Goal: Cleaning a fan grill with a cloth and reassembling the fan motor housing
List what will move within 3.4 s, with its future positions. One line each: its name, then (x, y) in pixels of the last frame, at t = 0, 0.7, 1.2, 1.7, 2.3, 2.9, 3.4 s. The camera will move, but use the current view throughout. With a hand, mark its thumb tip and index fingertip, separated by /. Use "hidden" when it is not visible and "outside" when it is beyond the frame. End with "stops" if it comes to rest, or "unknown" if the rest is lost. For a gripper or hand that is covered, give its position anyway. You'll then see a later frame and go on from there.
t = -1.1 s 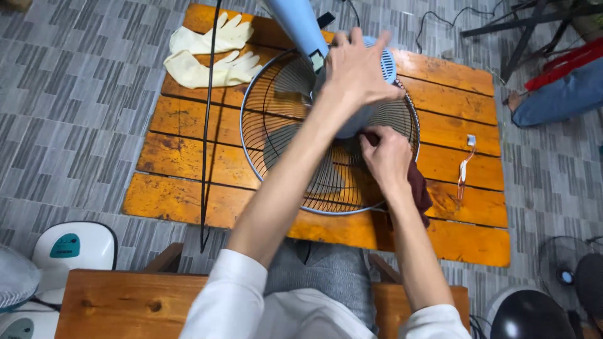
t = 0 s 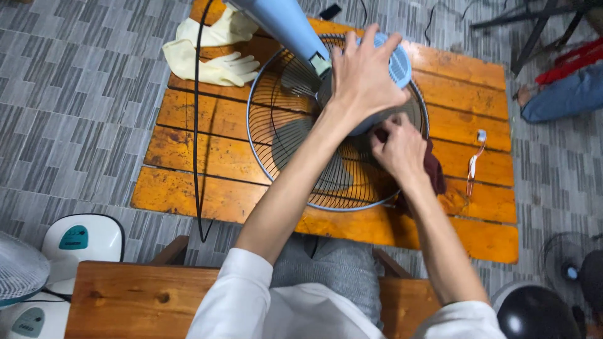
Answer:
dark maroon cloth: (429, 169) (430, 167) (435, 159) (429, 150) (428, 161) (430, 155) (430, 153)
left hand: (401, 90)/(399, 32) (401, 88)/(396, 30) (403, 83)/(390, 27) (404, 81)/(385, 28) (392, 96)/(407, 40) stops
right hand: (373, 135)/(379, 130) (375, 137)/(381, 134) (376, 135)/(386, 132) (370, 136)/(380, 131) (372, 134)/(377, 128) (371, 141)/(376, 138) (364, 150)/(365, 145)

